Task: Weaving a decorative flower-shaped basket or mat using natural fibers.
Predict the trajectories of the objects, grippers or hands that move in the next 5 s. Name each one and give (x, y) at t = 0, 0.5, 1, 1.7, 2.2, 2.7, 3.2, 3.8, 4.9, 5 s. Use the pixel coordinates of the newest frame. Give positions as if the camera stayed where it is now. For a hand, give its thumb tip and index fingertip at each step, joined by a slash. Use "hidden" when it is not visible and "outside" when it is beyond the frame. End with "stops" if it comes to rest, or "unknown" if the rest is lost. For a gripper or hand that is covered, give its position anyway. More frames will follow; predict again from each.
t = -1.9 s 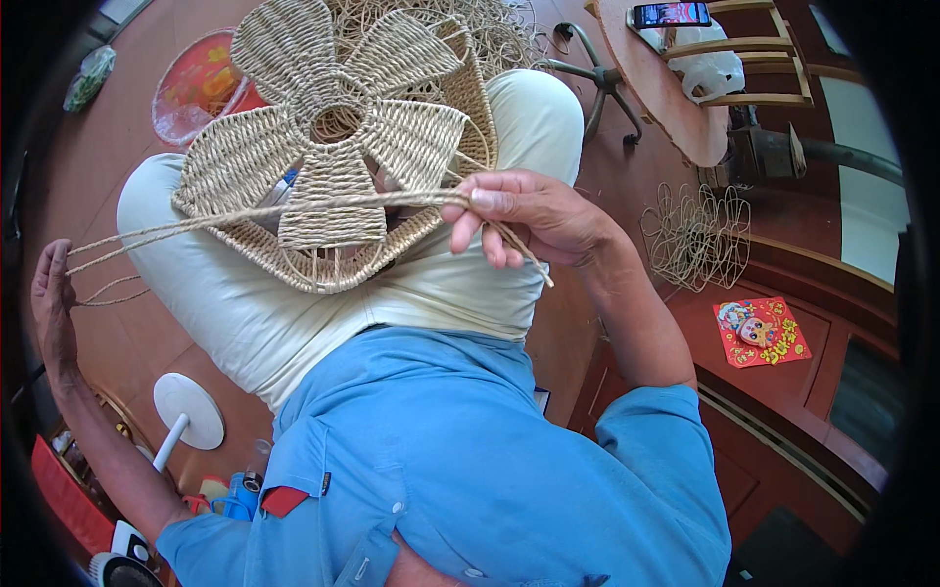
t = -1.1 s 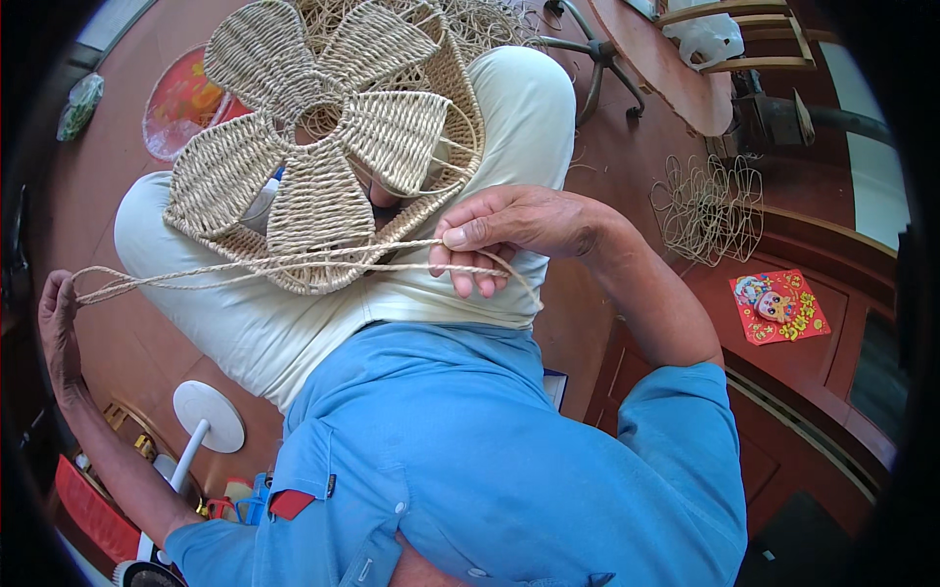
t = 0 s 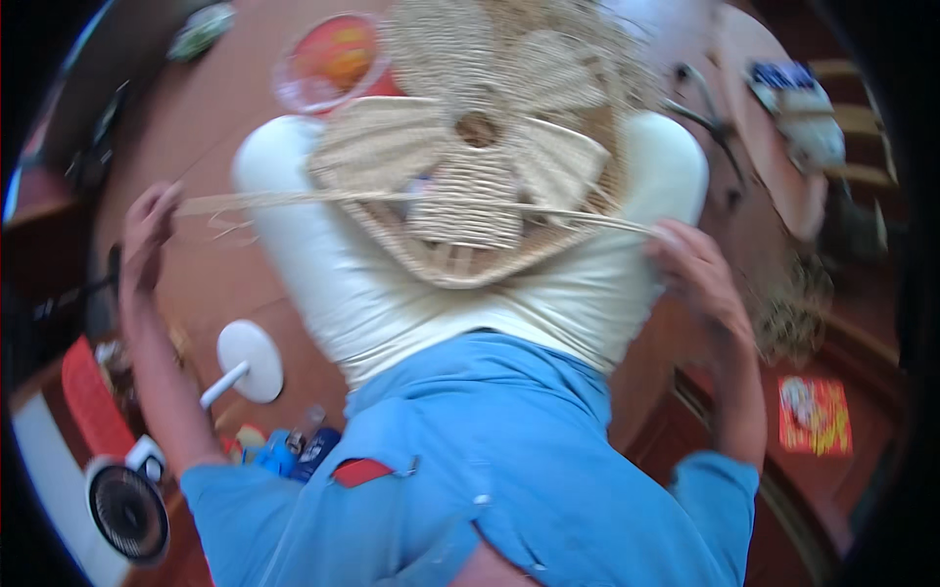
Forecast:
length of twisted straw cord: (411, 200) (444, 189) (452, 219) (448, 154) (558, 228) (513, 256) (456, 245) (426, 236) (412, 256) (459, 242)
left hand: (171, 192)/(173, 204) (169, 191)/(174, 210) (220, 120)/(222, 146) (510, 219)/(499, 207) (428, 259)/(403, 245) (495, 263)/(471, 242) (383, 267)/(389, 251) (318, 227)/(314, 223) (315, 297)/(311, 292) (296, 297)/(312, 288)
right hand: (661, 234)/(644, 240) (807, 277)/(804, 281) (786, 230)/(791, 221) (491, 290)/(448, 258) (673, 227)/(659, 246) (530, 261)/(515, 219) (524, 241)/(526, 246) (511, 256)/(512, 247) (522, 226)/(534, 242) (505, 219)/(517, 235)

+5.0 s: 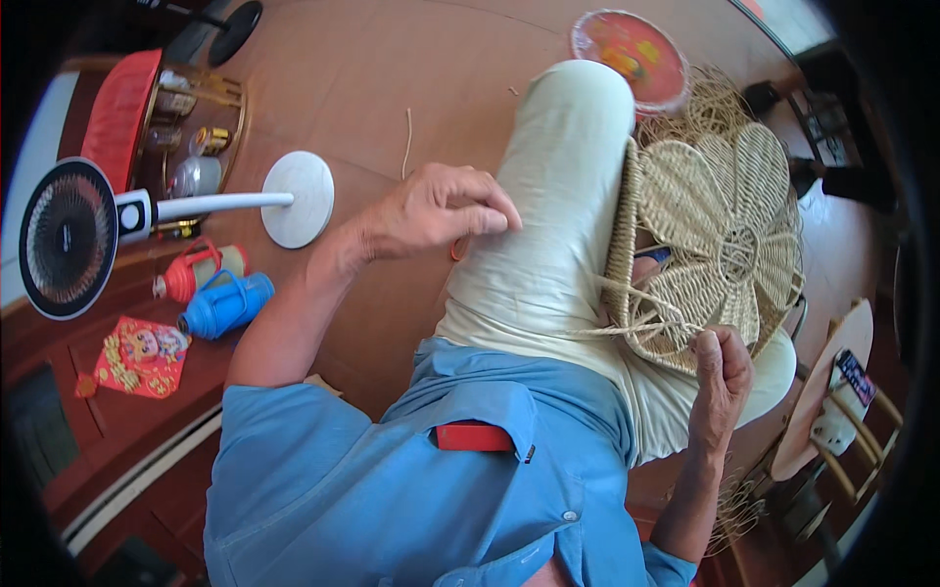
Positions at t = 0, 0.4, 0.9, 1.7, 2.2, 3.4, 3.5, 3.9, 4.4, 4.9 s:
length of twisted straw cord: (654, 313) (640, 272) (669, 239) (601, 87) (577, 102) (706, 329) (716, 337) (742, 405) (623, 446) (655, 476)
cut piece of straw cord: hidden hidden hidden hidden hidden hidden hidden (753, 475) (616, 474) (732, 455)
orange-handled scissors: (457, 249) (457, 249) (479, 227) (334, 212) (331, 219) hidden hidden hidden hidden hidden
left hand: (497, 222)/(511, 227) (439, 231)/(440, 232) (482, 255)/(468, 245) (443, 241)/(444, 200) (458, 226)/(460, 208) (667, 310)/(660, 303) (684, 314)/(675, 305) (776, 305)/(753, 303) (727, 444)/(713, 433) (669, 475)/(670, 470)
right hand: (703, 335)/(692, 347) (729, 296)/(717, 298) (763, 269)/(748, 270) (728, 130)/(706, 132) (695, 146)/(673, 155) (721, 348)/(723, 345) (736, 367)/(739, 364) (731, 513)/(740, 507) (622, 549)/(629, 549) (643, 471)/(657, 439)

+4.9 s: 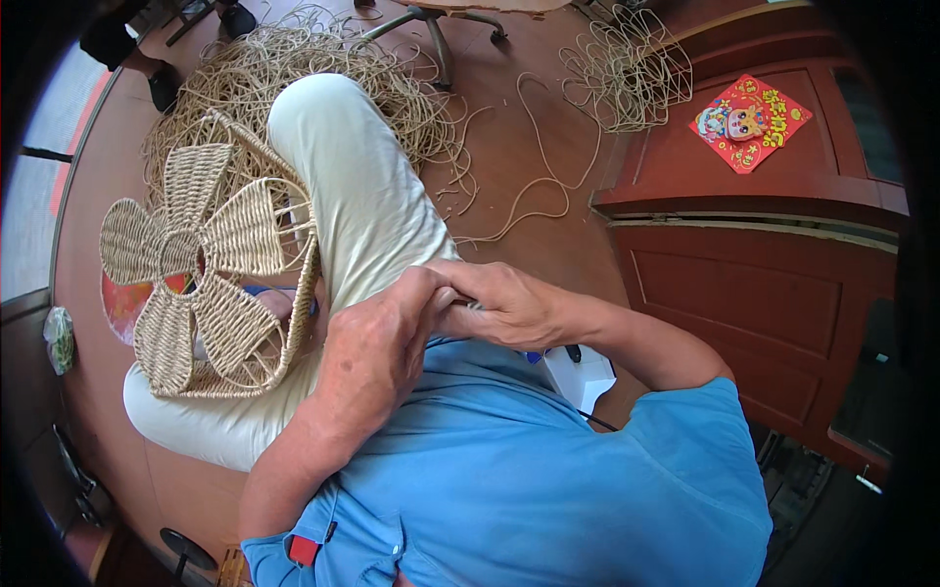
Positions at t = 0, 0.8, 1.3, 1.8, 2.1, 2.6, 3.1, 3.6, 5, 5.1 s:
length of twisted straw cord: (455, 301) (401, 360) (421, 383) (316, 395) (238, 408) (134, 493) (170, 419) (141, 321) (306, 409) (267, 392)
left hand: (438, 300)/(432, 296) (92, 531)/(95, 522) (123, 560)/(129, 562) (267, 410)/(221, 319) (216, 460)/(241, 460) (150, 513)/(160, 511) (131, 317)/(140, 314) (145, 343)/(145, 334) (298, 426)/(304, 415) (259, 427)/(256, 418)
right hand: (448, 319)/(417, 286) (620, 224)/(618, 210) (628, 165)/(621, 164) (266, 336)/(285, 328) (256, 356)/(263, 349) (325, 331)/(305, 321) (329, 315)/(307, 304) (333, 312)/(319, 301) (316, 392)/(311, 395) (304, 369)/(294, 367)

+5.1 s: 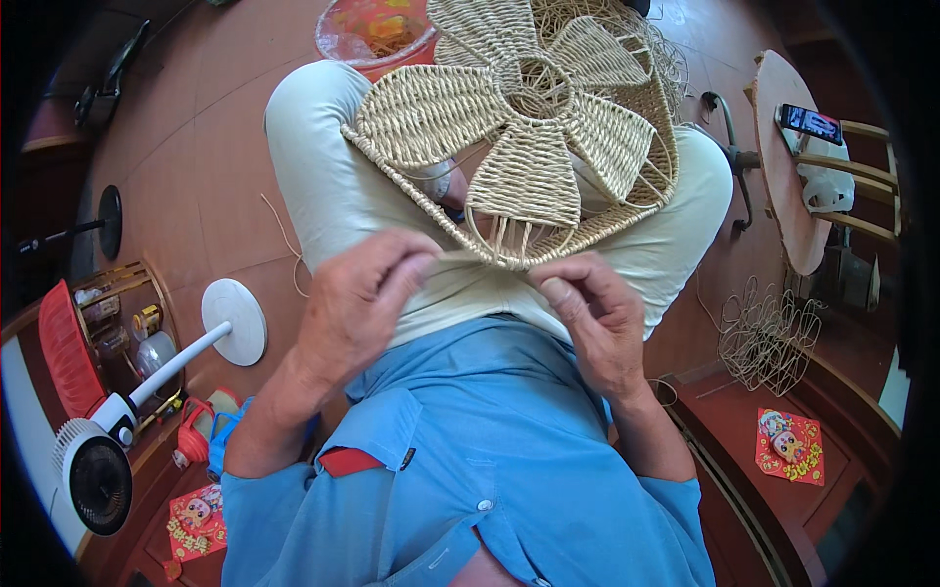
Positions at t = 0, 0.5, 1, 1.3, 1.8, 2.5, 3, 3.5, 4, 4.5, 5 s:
length of twisted straw cord: (482, 260) (456, 206) (460, 212) (462, 210) (454, 206) (447, 201) (540, 261) (506, 230) (508, 214) (507, 215) (521, 232)
left hand: (427, 268)/(433, 258) (425, 204)/(430, 191) (443, 202)/(441, 195) (447, 194)/(446, 191) (442, 197)/(437, 203) (441, 199)/(437, 195) (509, 258)/(524, 246) (509, 229)/(510, 230) (511, 221)/(508, 220) (510, 223)/(509, 218) (514, 223)/(523, 220)
right hand: (540, 288)/(530, 276) (528, 255)/(525, 218) (549, 248)/(539, 207) (538, 247)/(524, 208) (510, 261)/(497, 190) (501, 251)/(486, 186) (571, 265)/(567, 231) (539, 323)/(541, 269) (514, 344)/(540, 259) stops

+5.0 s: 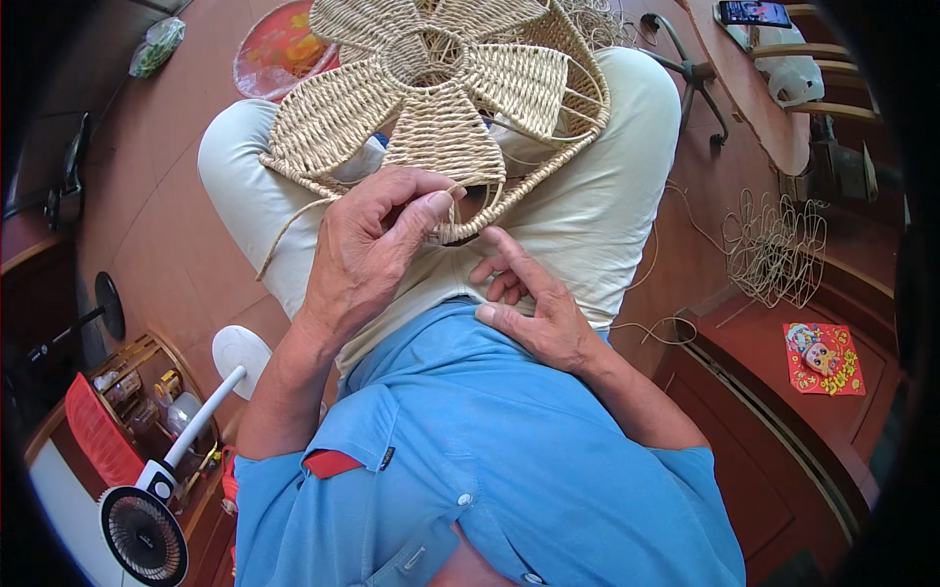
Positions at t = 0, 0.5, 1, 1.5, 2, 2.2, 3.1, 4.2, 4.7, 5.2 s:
length of twisted straw cord: (449, 205) (453, 182) (300, 222) (310, 219) (441, 221) (449, 244) (447, 243) (459, 243) (461, 242) (483, 246)
left hand: (437, 200)/(450, 193) (437, 191)/(440, 178) (452, 197)/(450, 188) (452, 213)/(447, 205) (441, 236)/(448, 215) (445, 214)/(451, 203) (445, 217)/(457, 215) (454, 221)/(465, 223) (455, 220)/(467, 239) (464, 219)/(461, 213)
right hand: (483, 315)/(485, 226) (473, 311)/(481, 214) (491, 319)/(475, 222) (494, 327)/(471, 233) (493, 303)/(469, 231) (486, 308)/(469, 232) (503, 306)/(464, 237) (479, 255)/(478, 232) (476, 239)/(482, 235) (499, 273)/(506, 272)

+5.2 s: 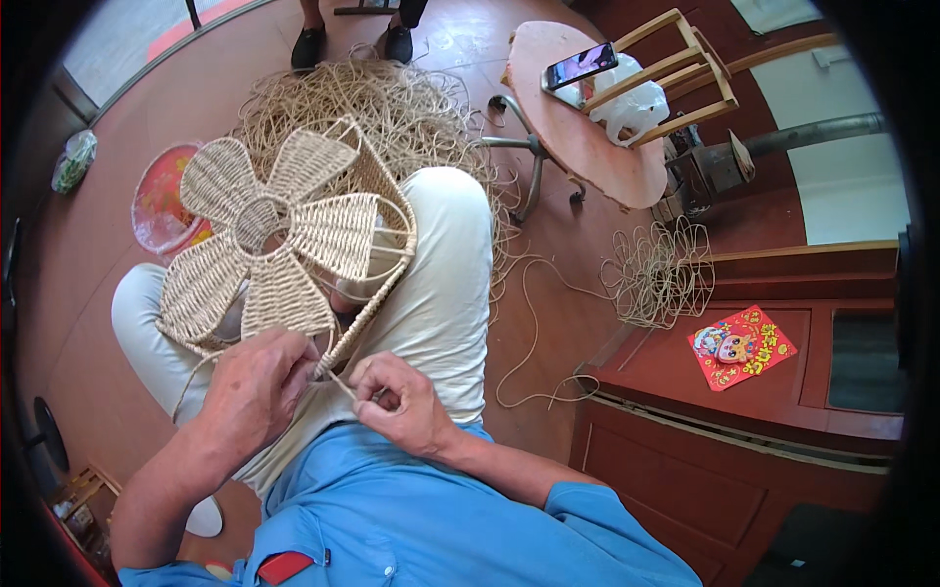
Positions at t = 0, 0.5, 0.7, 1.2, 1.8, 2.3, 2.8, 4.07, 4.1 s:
woven flower-shaped basket: (279, 238) (264, 247) (264, 243) (274, 232) (260, 239) (253, 251) (250, 252) (261, 249) (260, 249)
length of twisted straw cord: (335, 382) (341, 376) (345, 371) (315, 369) (291, 345) (298, 335) (305, 343) (303, 352) (305, 357)
left hand: (311, 365)/(308, 360) (317, 353)/(314, 343) (314, 356)/(311, 348) (306, 361)/(302, 353) (274, 323)/(273, 305) (285, 362)/(282, 320) (288, 363)/(286, 310) (291, 358)/(291, 323) (292, 360)/(295, 325)
right hand: (358, 399)/(364, 397) (359, 395)/(343, 361) (365, 379)/(344, 359) (343, 384)/(329, 375) (325, 365)/(311, 349) (338, 347)/(323, 333) (331, 350)/(325, 343) (335, 363)/(321, 350) (335, 364)/(321, 350)

